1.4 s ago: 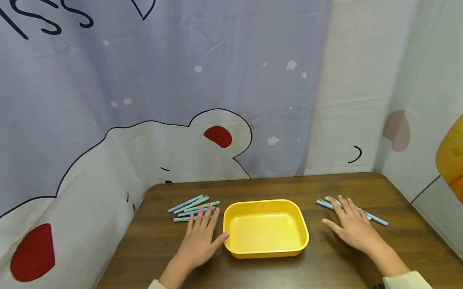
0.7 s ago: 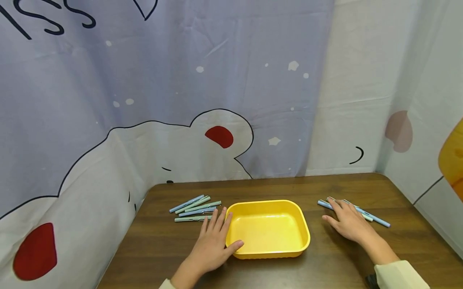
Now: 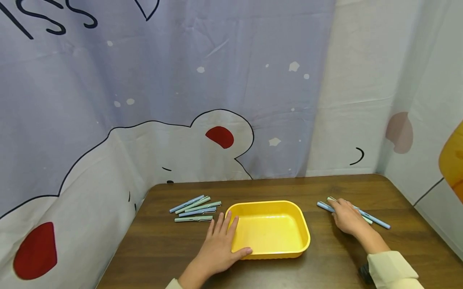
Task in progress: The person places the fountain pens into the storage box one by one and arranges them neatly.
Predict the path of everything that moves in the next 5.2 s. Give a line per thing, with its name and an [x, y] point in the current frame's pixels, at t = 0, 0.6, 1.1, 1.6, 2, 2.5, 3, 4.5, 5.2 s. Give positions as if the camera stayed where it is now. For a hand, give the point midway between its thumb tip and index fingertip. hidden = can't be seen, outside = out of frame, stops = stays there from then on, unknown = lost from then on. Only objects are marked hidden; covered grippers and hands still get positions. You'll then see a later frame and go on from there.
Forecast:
blue fountain pen: [337, 212] [334, 214] [333, 213] [325, 211] [316, 211] [303, 213] [287, 217] [254, 228] [243, 232]
right hand: [326, 206] [325, 211] [323, 209] [314, 204] [305, 203] [295, 203] [279, 208] [248, 220] [242, 222]

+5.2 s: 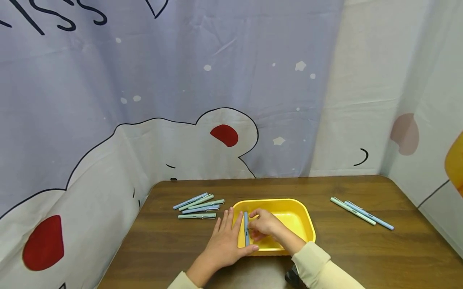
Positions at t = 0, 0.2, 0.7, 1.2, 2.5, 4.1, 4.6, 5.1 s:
green fountain pen: [353, 211] [353, 211] [353, 211] [353, 211] [353, 211] [350, 212] [346, 217] [338, 211]
right hand: [245, 220] [247, 220] [257, 213] [272, 208] [325, 203] [337, 205] [337, 207] unknown

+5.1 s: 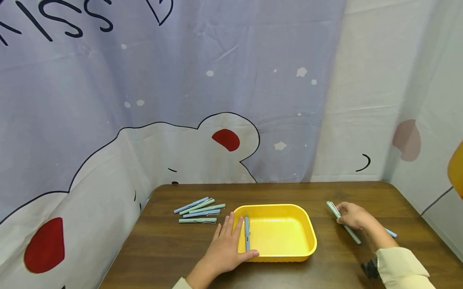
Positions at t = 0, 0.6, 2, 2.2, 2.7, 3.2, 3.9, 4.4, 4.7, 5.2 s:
green fountain pen: [340, 217] [328, 209] [282, 216] [277, 220] [268, 226] [263, 230] [255, 233] stops

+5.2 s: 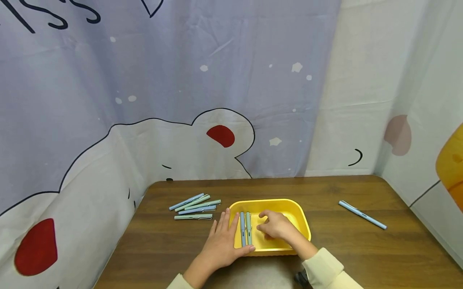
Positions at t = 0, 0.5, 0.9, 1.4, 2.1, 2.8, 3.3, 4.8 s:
right hand: [255, 222] [268, 217] [280, 212] [302, 207] [324, 207] [338, 207] [346, 207] [351, 213]

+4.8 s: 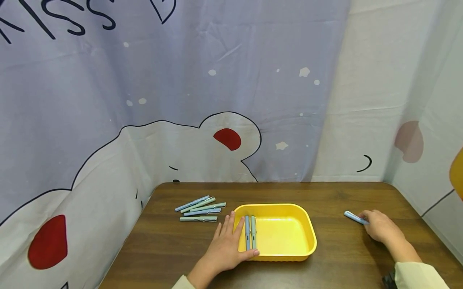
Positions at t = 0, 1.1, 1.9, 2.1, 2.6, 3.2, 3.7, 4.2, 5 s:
blue fountain pen: [367, 224] [356, 216] [335, 216] [330, 217] [318, 216] [303, 216] [292, 219] [282, 223] [268, 230]
right hand: [359, 219] [345, 212] [326, 205] [322, 205] [310, 204] [295, 205] [284, 208] [276, 212] [263, 223]

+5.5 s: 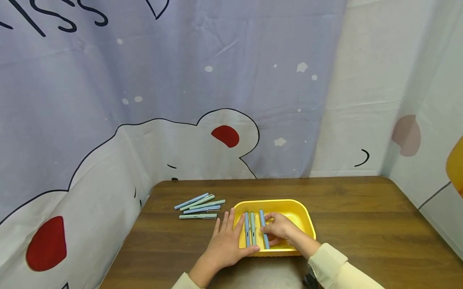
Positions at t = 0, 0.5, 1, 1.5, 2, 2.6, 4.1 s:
right hand: [259, 224] [256, 225] [255, 225] [259, 224] [269, 213] [287, 205] [286, 221]

